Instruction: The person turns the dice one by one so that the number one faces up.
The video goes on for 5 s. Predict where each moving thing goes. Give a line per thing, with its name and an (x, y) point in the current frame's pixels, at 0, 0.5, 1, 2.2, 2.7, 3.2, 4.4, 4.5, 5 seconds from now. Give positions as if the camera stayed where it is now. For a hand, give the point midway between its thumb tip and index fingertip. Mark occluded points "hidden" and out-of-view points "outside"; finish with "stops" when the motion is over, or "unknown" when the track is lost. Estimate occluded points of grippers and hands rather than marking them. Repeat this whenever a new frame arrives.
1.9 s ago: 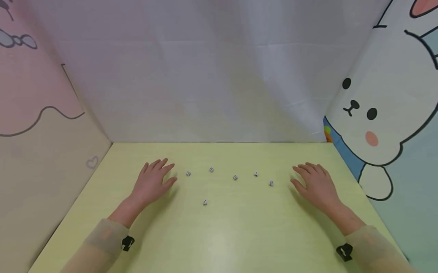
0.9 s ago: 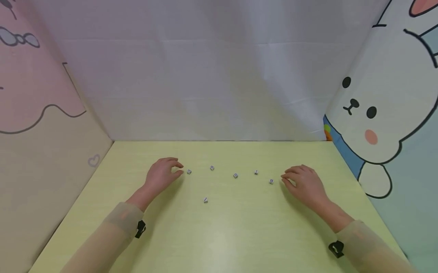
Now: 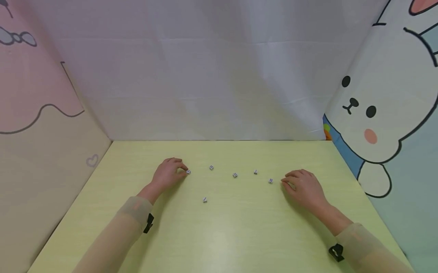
right hand: (282, 183) (282, 182) (281, 181) (273, 180) stops

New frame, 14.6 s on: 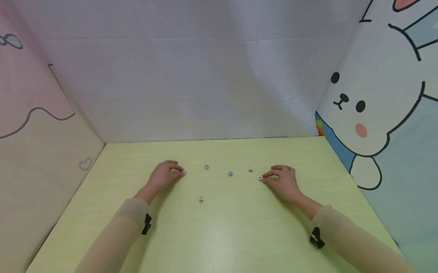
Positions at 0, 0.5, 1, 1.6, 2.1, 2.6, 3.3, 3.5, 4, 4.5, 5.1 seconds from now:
small white die: (261, 178) (262, 179) (262, 179) (261, 179) (261, 178) (263, 171) (257, 163) stops
right hand: (263, 179) (264, 179) (264, 179) (262, 180) (262, 179) (263, 171) (258, 164) (257, 163) (257, 164) (261, 161) (256, 168)

